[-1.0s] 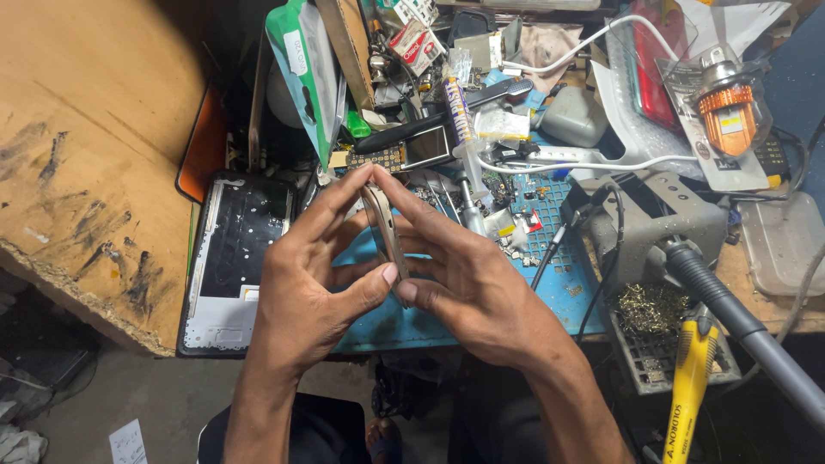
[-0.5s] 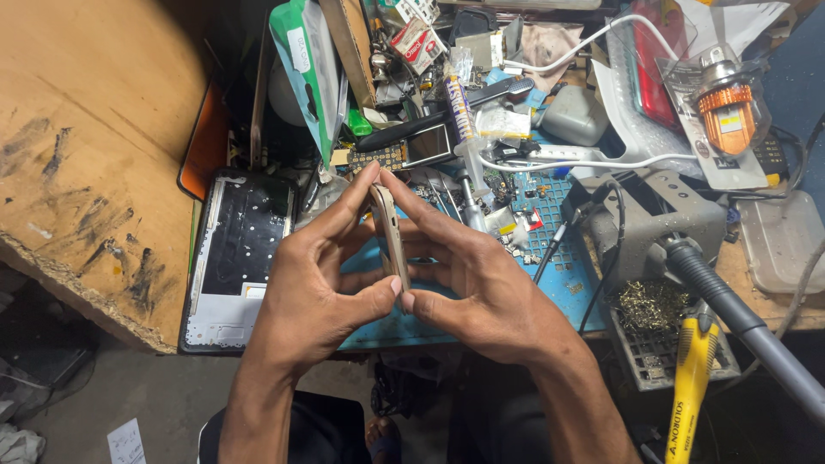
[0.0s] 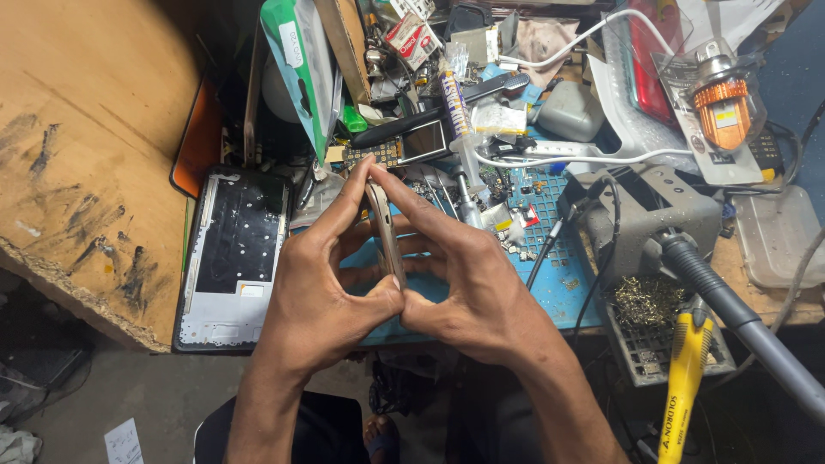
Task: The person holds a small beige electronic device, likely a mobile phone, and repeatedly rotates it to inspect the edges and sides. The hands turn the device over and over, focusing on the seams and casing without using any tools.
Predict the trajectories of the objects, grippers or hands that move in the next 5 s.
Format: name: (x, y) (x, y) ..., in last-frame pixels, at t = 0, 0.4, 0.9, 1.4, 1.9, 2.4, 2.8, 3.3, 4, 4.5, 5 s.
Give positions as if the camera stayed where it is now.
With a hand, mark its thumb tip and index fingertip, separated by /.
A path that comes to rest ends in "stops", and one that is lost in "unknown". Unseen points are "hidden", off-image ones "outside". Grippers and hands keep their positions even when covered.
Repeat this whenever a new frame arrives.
left hand: (398, 283)/(364, 154) (390, 276)/(364, 149) (394, 266)/(365, 148) (393, 258)/(360, 147) (392, 254)/(362, 147) (409, 237)/(367, 146) (411, 230)/(366, 142) (395, 248)/(365, 146) (397, 251)/(377, 162) (397, 242)/(380, 157) (389, 235)/(383, 162)
right hand: (392, 300)/(379, 165) (384, 300)/(372, 166) (381, 304)/(373, 165) (391, 293)/(370, 166) (382, 283)/(374, 168) (392, 271)/(374, 162) (398, 262)/(372, 160) (389, 260)/(369, 164) (377, 268)/(372, 182) (370, 269)/(368, 180) (386, 262)/(377, 178)

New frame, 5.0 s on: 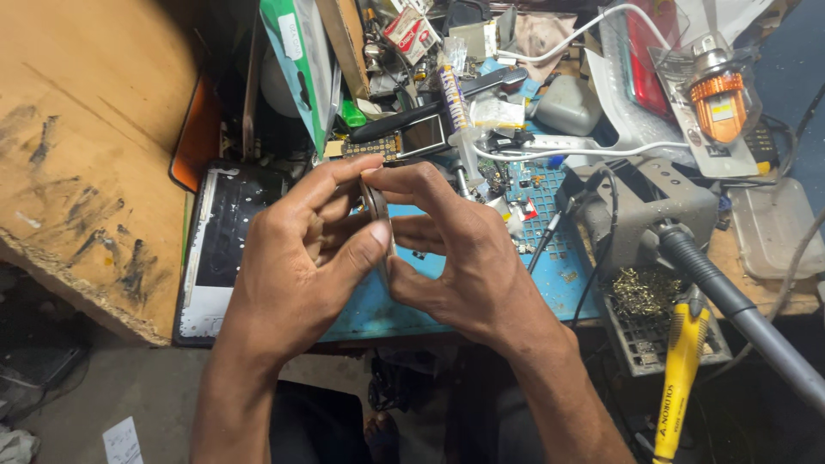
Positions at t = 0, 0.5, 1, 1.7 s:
beige mobile phone: (379, 226) (373, 232) (363, 220) (369, 213)
left hand: (385, 230)/(379, 157) (364, 211)/(353, 169) (359, 211)/(347, 182) (368, 223)/(348, 195)
right hand: (382, 258)/(373, 172) (383, 261)/(365, 168) (370, 246)/(356, 181) (387, 224)/(360, 187)

